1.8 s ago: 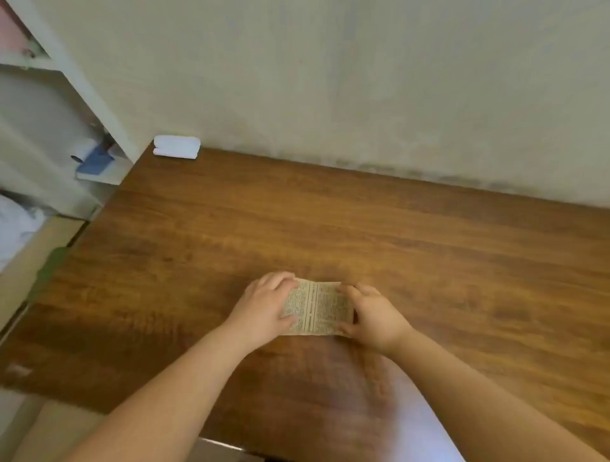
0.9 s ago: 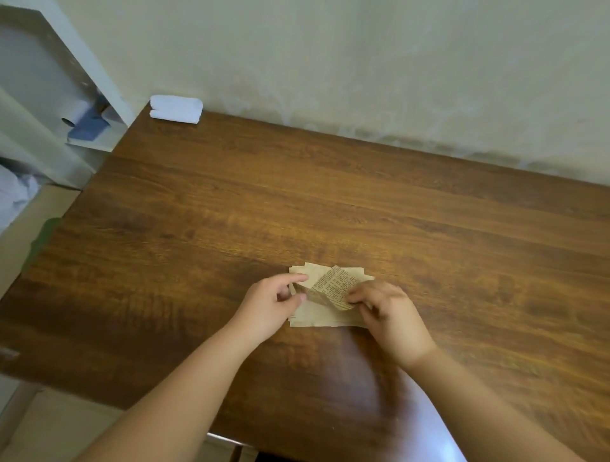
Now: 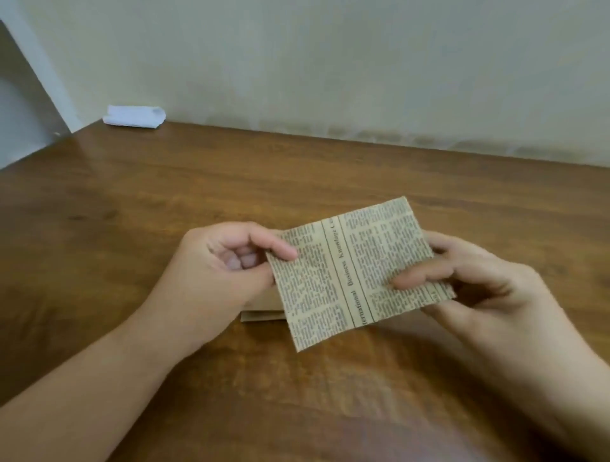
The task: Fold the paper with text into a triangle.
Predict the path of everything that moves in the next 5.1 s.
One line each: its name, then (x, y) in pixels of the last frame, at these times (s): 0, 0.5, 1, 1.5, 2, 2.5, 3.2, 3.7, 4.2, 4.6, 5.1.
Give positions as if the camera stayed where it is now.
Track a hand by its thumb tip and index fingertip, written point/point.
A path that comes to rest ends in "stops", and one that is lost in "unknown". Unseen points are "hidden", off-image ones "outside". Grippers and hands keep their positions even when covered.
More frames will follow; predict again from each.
newsprint-patterned paper sheet: (351, 272) (406, 415) (350, 456) (371, 436) (362, 409) (367, 377) (382, 278) (391, 301) (393, 306) stops
left hand: (292, 267)/(304, 267) (338, 393)/(332, 351) (318, 417)/(346, 389) (367, 453)/outside (352, 399)/(328, 435) (372, 412)/(332, 348) (393, 271)/(388, 227) (406, 282)/(418, 243) (414, 286)/(419, 251) (415, 291)/(416, 246) (411, 291)/(409, 252)
right hand: (399, 302)/(390, 288) outside outside (435, 459)/(423, 442) (418, 401)/(446, 430) (424, 368)/(445, 381) (458, 267)/(456, 258) (451, 265)/(467, 272) (458, 268)/(472, 273) (454, 272)/(475, 276) (474, 279)/(482, 219)

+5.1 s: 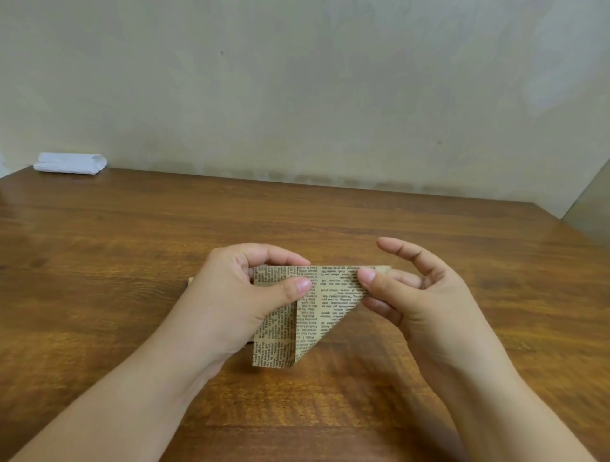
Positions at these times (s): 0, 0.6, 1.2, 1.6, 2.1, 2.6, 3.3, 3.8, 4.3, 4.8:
newsprint-patterned paper sheet: (309, 309) (312, 306) (302, 305) (302, 300) (298, 309) (300, 351) (350, 358) stops
left hand: (319, 291)/(319, 264) (320, 289)/(328, 258) (313, 286)/(316, 249) (305, 285)/(312, 251) (316, 294)/(316, 250) (324, 330)/(324, 287) (354, 332)/(365, 333) (352, 337)/(363, 338) (355, 337)/(362, 341) (363, 351)/(361, 331)
right hand: (360, 277)/(372, 237) (379, 255)/(370, 240) (366, 272)/(363, 283) (370, 265)/(376, 287) (356, 282)/(359, 306) (329, 327)/(342, 346) (362, 337)/(372, 359) (362, 334)/(358, 336) (383, 409)/(350, 382) (364, 369)/(365, 379)

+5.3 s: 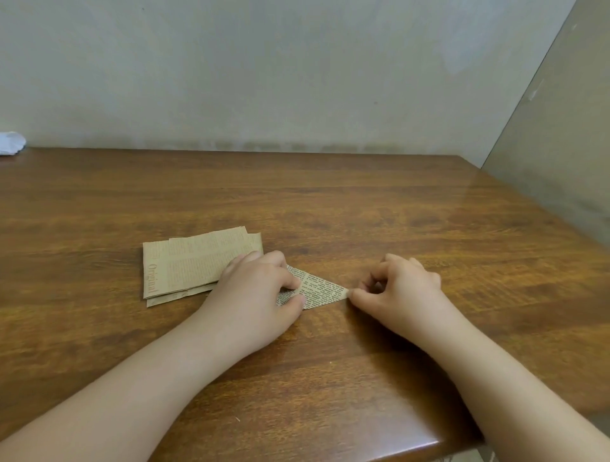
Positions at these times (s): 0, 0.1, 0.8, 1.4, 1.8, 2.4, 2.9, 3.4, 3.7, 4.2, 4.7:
newsprint-patterned paper sheet: (309, 289) (310, 289) (300, 276) (288, 282) (283, 283) (293, 286) (292, 286) (283, 282) (329, 308) (318, 319) (315, 319)
left hand: (312, 284)/(309, 268) (312, 285)/(309, 269) (304, 284)/(298, 292) (269, 291)/(262, 304) (256, 294)/(252, 305) (258, 295)/(251, 306) (258, 289)/(255, 302) (234, 286)/(261, 268) (231, 291)/(279, 264) (262, 314)/(300, 311) (324, 361)/(304, 336)
right hand: (343, 286)/(360, 301) (361, 282)/(374, 299) (303, 295)/(313, 299) (304, 295)/(313, 300) (294, 294)/(313, 302) (353, 295)/(369, 310) (323, 299)/(321, 285) (320, 297)/(314, 302) (324, 283)/(323, 282) (388, 318)/(336, 306) (340, 354)/(330, 327)

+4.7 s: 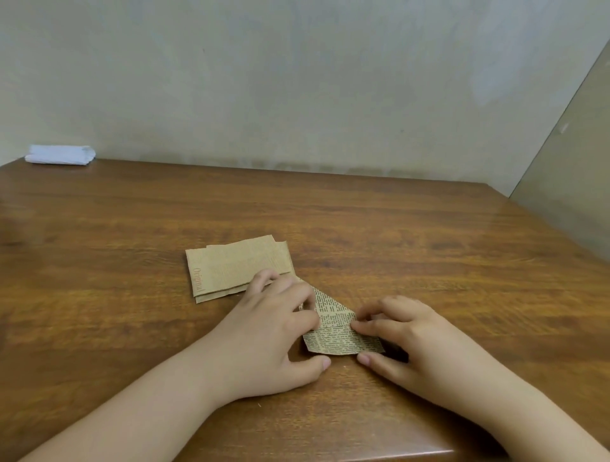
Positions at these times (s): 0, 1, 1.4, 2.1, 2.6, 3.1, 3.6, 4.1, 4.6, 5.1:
newsprint-patterned paper sheet: (333, 325) (323, 308) (324, 308) (321, 309) (320, 310) (319, 309) (314, 303) (324, 308) stops
left hand: (339, 363)/(321, 341) (320, 303)/(300, 316) (320, 305)/(314, 308) (325, 312)/(319, 279) (322, 312)/(318, 281) (323, 311)/(317, 284) (323, 311)/(316, 282) stops
right hand: (354, 359)/(346, 335) (343, 303)/(373, 320) (342, 304)/(362, 295) (320, 302)/(344, 306) (319, 302)/(335, 303) (320, 300)/(336, 300) (309, 305)/(320, 311) (354, 308)/(363, 324) (340, 300)/(346, 301) (363, 313)/(374, 322)

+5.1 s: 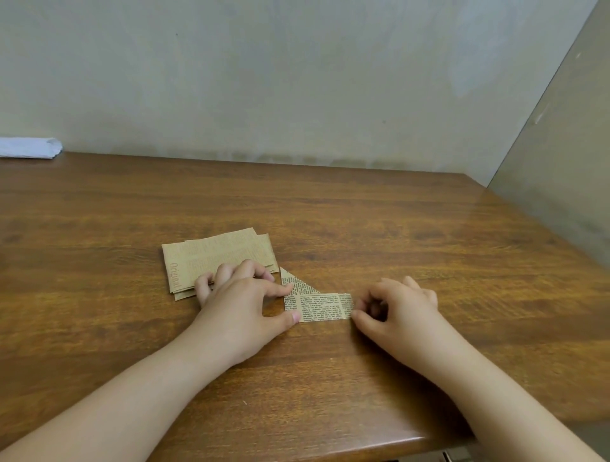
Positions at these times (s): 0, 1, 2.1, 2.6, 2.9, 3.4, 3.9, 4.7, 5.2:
newsprint-patterned paper sheet: (311, 302) (266, 233) (247, 232) (261, 230) (259, 233) (246, 248) stops
left hand: (305, 301)/(298, 274) (268, 235)/(257, 219) (258, 251)/(267, 248) (264, 252)/(275, 249) (281, 271)/(285, 265) (290, 265)/(272, 233) (262, 247)/(261, 235) (272, 259)/(262, 236) (273, 260)/(258, 230)
right hand: (348, 304)/(359, 313) (293, 256)/(297, 254) (268, 275)/(265, 260) (277, 267)/(282, 272) (271, 273)/(295, 260) (272, 265)/(293, 230) (278, 258)/(275, 272) (280, 259)/(279, 273) (281, 260)/(289, 273)

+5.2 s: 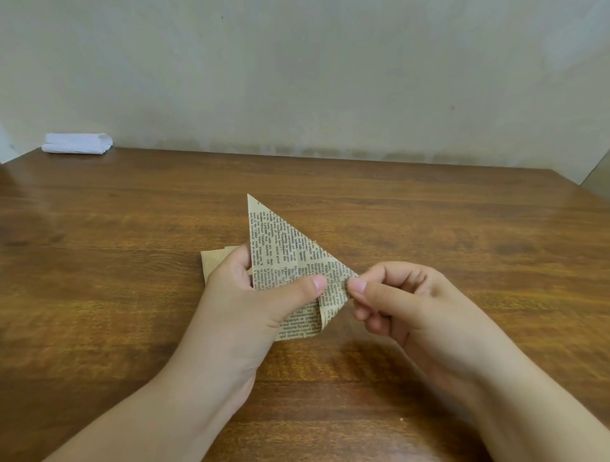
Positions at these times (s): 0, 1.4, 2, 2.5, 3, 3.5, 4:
newsprint-patterned paper sheet: (293, 270) (320, 282) (342, 293) (343, 296) (338, 297) (337, 303) (336, 304)
left hand: (330, 286)/(310, 244) (328, 294)/(285, 229) (365, 345)/(370, 343) (361, 324)/(359, 337) (350, 322)/(338, 331) (333, 324)/(328, 332) (324, 327)/(333, 337)
right hand: (343, 290)/(354, 308) (338, 308)/(360, 341) (359, 319)/(383, 320) (353, 333)/(366, 340) (343, 333)/(362, 331) (355, 338)/(367, 342) (364, 335)/(360, 336)

